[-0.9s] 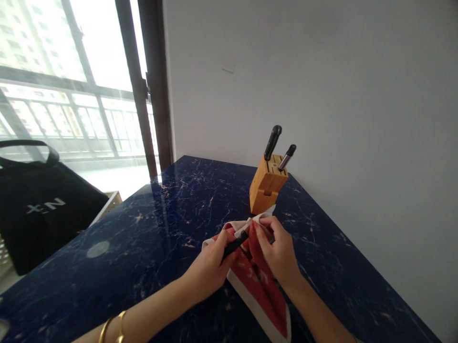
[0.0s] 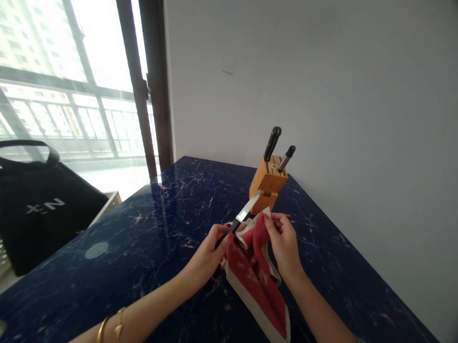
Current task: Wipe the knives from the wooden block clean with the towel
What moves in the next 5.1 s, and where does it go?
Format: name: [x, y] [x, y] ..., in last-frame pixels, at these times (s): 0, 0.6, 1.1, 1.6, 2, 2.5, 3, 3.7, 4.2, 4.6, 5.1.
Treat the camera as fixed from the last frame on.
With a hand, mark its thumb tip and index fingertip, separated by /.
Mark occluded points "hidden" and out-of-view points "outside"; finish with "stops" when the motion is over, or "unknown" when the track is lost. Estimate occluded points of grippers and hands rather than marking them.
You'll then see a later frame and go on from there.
small black-handled knife: [238, 219] [229, 222] [222, 216] [216, 216] [219, 220] [224, 218] [217, 224] [220, 227] [214, 223] [212, 223] [211, 227]
red towel with white border: [258, 272] [255, 276] [251, 274] [249, 271] [249, 274] [252, 277] [252, 279] [251, 279] [243, 274] [246, 274] [247, 273]
left hand: [231, 235]/[234, 234] [231, 232]/[234, 229] [231, 232]/[230, 227] [229, 232]/[227, 227] [231, 237]/[226, 235] [222, 222]/[224, 228] [220, 222]/[218, 237] [226, 229]/[224, 242] [219, 227]/[218, 241] [214, 218]/[214, 237] [218, 221]/[218, 248]
right hand: [268, 216]/[265, 216] [247, 229]/[247, 226] [241, 235]/[235, 243] [245, 234]/[236, 230] [236, 245]/[234, 230] [240, 242]/[235, 246] [236, 245]/[233, 250] [239, 238]/[237, 246] [236, 242]/[225, 229] [238, 242]/[234, 227] [242, 238]/[235, 228]

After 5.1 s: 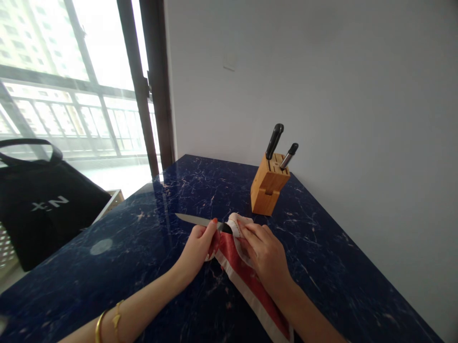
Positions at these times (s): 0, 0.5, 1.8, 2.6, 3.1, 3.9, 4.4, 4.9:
left hand: [219, 219]/[219, 246] [226, 227]/[225, 254] [222, 227]/[224, 249] [225, 227]/[223, 251] [215, 218]/[217, 241] [217, 219]/[220, 241] [210, 217]/[212, 240] [210, 217]/[212, 240]
right hand: [243, 236]/[236, 226] [239, 244]/[231, 230] [236, 242]/[229, 227] [236, 241]/[228, 223] [248, 230]/[240, 214] [249, 230]/[241, 215] [252, 230]/[243, 216] [256, 229]/[245, 214]

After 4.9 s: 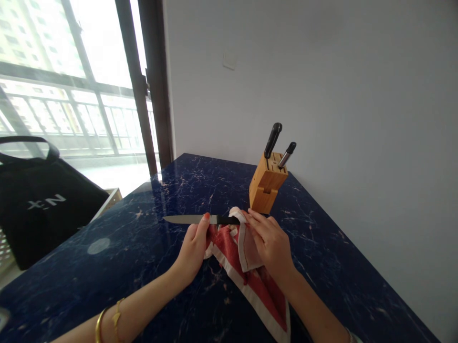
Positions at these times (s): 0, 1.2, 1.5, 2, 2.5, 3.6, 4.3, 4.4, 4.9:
small black-handled knife: [207, 220] [209, 222] [210, 221] [210, 214] [213, 213] [210, 215] stops
left hand: [209, 215]/[211, 238] [214, 217]/[217, 242] [214, 217]/[216, 242] [212, 211]/[215, 233] [211, 208]/[218, 218] [211, 212]/[213, 216] [212, 212]/[214, 217] [212, 212]/[213, 217] [212, 209]/[212, 213]
right hand: [254, 226]/[244, 212] [253, 220]/[248, 216] [258, 217]/[250, 220] [254, 219]/[248, 221] [253, 223]/[253, 224] [250, 227]/[249, 217] [253, 223]/[247, 214] [256, 221]/[247, 216] [265, 218]/[258, 217]

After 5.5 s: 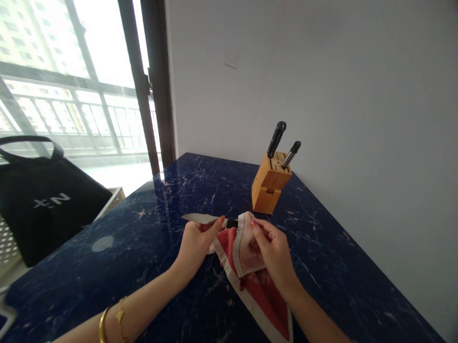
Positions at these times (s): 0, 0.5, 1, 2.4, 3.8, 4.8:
small black-handled knife: [219, 221] [214, 214] [221, 226] stops
left hand: [225, 220]/[227, 224] [216, 209]/[216, 213] [229, 227]/[231, 232] [234, 231]/[234, 237] [234, 232]/[235, 240] [232, 228]/[233, 236]
right hand: [254, 223]/[248, 219] [268, 213]/[265, 215] [245, 229]/[241, 224] [237, 238]/[242, 238] [239, 238]/[240, 235] [242, 239]/[244, 237]

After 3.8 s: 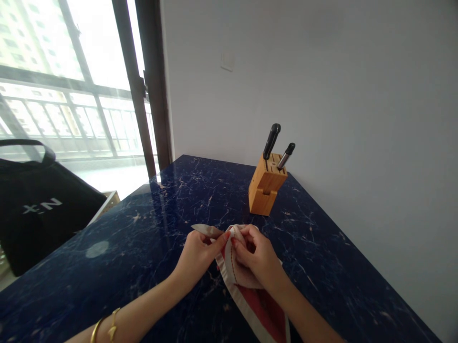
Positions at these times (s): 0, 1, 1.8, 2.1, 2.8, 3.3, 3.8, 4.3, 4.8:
small black-handled knife: [220, 233] [220, 230] [220, 232] [219, 229] [220, 233] [218, 230] [217, 228] stops
left hand: [230, 235]/[231, 243] [228, 232]/[229, 239] [229, 234]/[230, 240] [228, 232]/[227, 240] [230, 236]/[231, 241] [227, 233]/[228, 239] [225, 229]/[227, 234] [225, 229]/[225, 236] [222, 224]/[226, 227]
right hand: [235, 242]/[236, 239] [238, 243]/[240, 241] [236, 238]/[238, 244] [237, 238]/[239, 242] [233, 245]/[238, 244] [235, 242]/[237, 243] [238, 241]/[237, 243] [243, 235]/[238, 235] [246, 234]/[242, 236]

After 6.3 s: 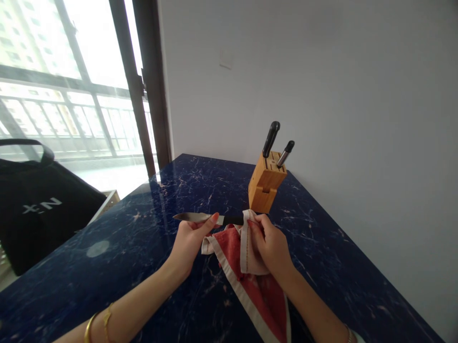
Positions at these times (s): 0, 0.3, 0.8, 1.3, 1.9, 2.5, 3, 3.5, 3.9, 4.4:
small black-handled knife: [213, 219] [214, 221] [213, 219] [212, 217] [220, 227] [218, 224] [218, 226] [215, 223] [210, 215] [214, 216]
left hand: [218, 217]/[220, 222] [220, 220]/[221, 225] [217, 216]/[220, 220] [216, 215]/[219, 218] [228, 229]/[228, 236] [223, 224]/[224, 230] [227, 228]/[228, 234] [222, 222]/[223, 229] [212, 213]/[215, 217] [214, 213]/[216, 218]
right hand: [253, 223]/[251, 225] [249, 225]/[255, 220] [258, 217]/[255, 220] [255, 218]/[254, 222] [240, 233]/[239, 228] [245, 230]/[249, 231] [238, 234]/[246, 233] [247, 227]/[254, 225] [253, 220]/[253, 228] [253, 221]/[254, 227]

